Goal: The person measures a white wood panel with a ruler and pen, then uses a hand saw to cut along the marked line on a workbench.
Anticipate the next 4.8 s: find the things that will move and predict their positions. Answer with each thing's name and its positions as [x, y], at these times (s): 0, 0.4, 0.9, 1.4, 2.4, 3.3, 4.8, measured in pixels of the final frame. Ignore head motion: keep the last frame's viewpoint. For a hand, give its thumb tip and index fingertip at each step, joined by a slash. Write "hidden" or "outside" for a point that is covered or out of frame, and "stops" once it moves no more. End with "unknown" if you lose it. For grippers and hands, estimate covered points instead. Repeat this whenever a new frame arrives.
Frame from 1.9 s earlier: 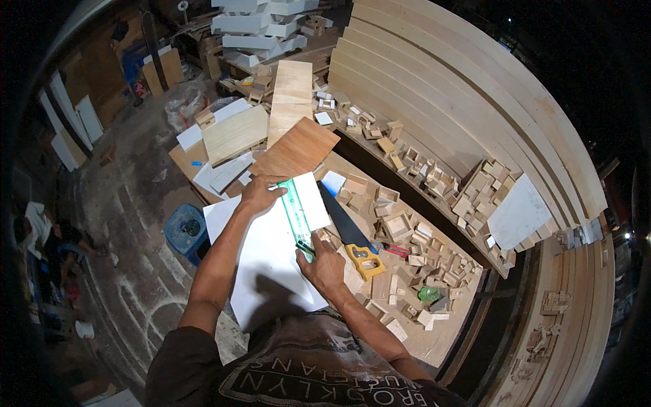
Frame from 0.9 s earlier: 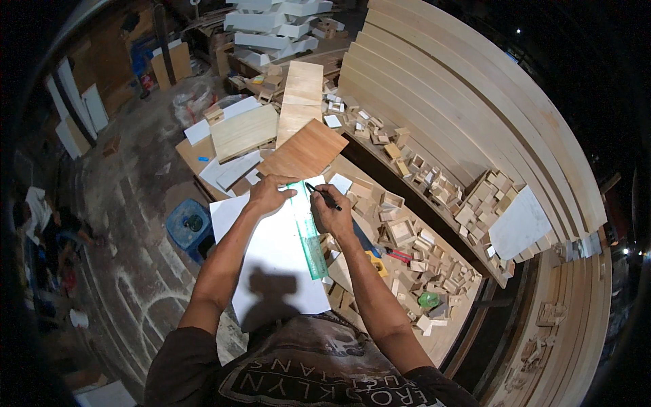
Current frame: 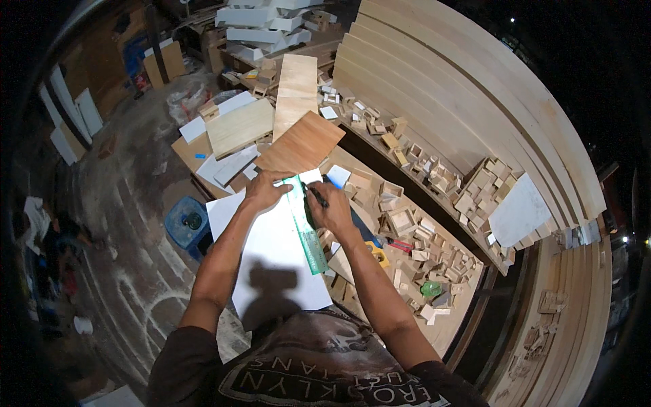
white notched wood panel: [272, 242] [272, 242] [272, 242] [272, 242] [273, 229] [275, 192] [261, 185]
green transparent ruler: [306, 225] [299, 224] [294, 221] [295, 223] [294, 217] [343, 233] [339, 226]
black pen: [317, 196] [320, 218] [329, 239] [312, 225] [324, 254] [350, 267] [326, 230]
left hand: [290, 188]/[292, 176] [282, 189]/[283, 177] [278, 187]/[279, 175] [278, 189]/[278, 177] [276, 182]/[277, 172] [275, 146]/[276, 145] [245, 132]/[246, 129]
right hand: [311, 196]/[311, 189] [313, 219]/[312, 214] [323, 239]/[321, 229] [307, 223]/[306, 216] [317, 247]/[318, 240] [355, 259]/[356, 251] [360, 259]/[367, 250]

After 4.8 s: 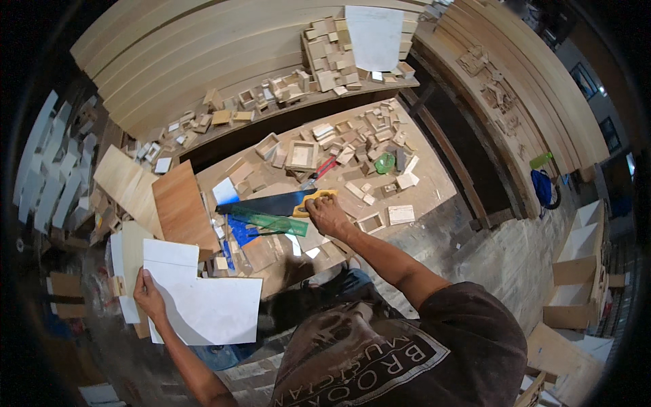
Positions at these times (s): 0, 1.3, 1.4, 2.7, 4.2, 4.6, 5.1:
white notched wood panel: [197, 301] [468, 188] [465, 187] [444, 187] [437, 194] stops
hand saw with yellow handle: [279, 205] [517, 201] [516, 200] [497, 165] [449, 163] stops
left hand: [144, 272]/[143, 267] [461, 141]/[457, 140] [461, 142]/[457, 141] [434, 151]/[431, 152] [433, 169]/[424, 159] stops
right hand: [315, 215]/[310, 203] [517, 231]/[514, 229] [518, 232]/[514, 230] [508, 187]/[503, 185] [451, 181]/[450, 186] [451, 185]/[448, 190] [452, 186]/[449, 191]

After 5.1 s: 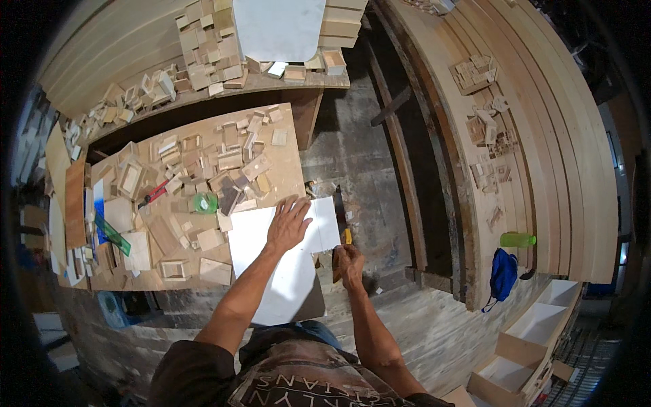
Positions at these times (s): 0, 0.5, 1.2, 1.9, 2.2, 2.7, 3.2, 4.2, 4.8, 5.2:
hand saw with yellow handle: [342, 224] [373, 233] [348, 250] [329, 259] stops
right hand: [340, 246]/[337, 250] [365, 262]/[375, 245] [349, 285]/[362, 267] [332, 296]/[343, 280] [333, 298]/[343, 281] [335, 301]/[341, 286] [339, 295]/[343, 281] [338, 299]/[345, 282] [340, 300]/[348, 284] [339, 304]/[345, 287]

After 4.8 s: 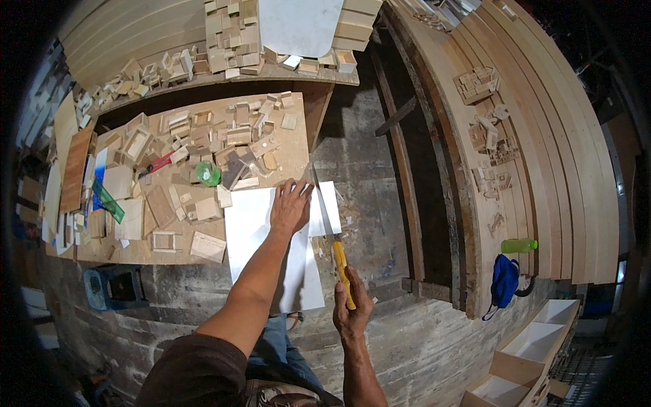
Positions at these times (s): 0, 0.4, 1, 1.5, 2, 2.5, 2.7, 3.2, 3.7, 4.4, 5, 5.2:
hand saw with yellow handle: [333, 233] [331, 236] [332, 233] [331, 244] [326, 230] [328, 218] [327, 221] [325, 202] [326, 215] [324, 198] [331, 226] [325, 203]
right hand: [339, 284]/[348, 268] [338, 287]/[345, 271] [340, 283]/[346, 269] [341, 292]/[346, 279] [335, 278]/[341, 264] [335, 262]/[340, 249] [337, 264]/[341, 250] [333, 241]/[336, 230] [335, 257]/[341, 243] [329, 233]/[333, 221] [335, 270]/[339, 257] [329, 242]/[333, 231]

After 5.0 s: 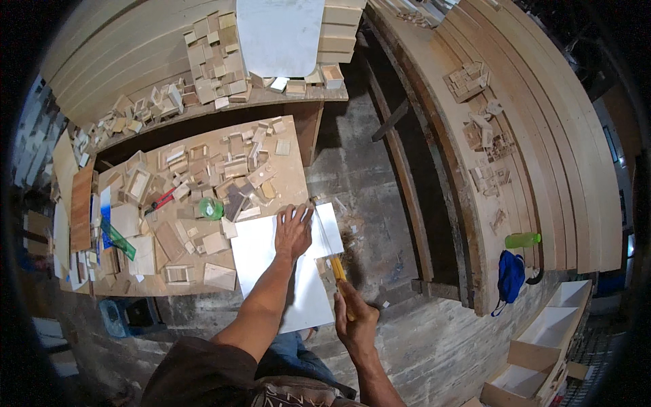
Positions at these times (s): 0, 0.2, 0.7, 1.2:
hand saw with yellow handle: [331, 251] [323, 229] [325, 233] [328, 243]
right hand: [338, 292]/[341, 280] [330, 266]/[333, 255] [329, 270]/[333, 258] [336, 279]/[341, 267]

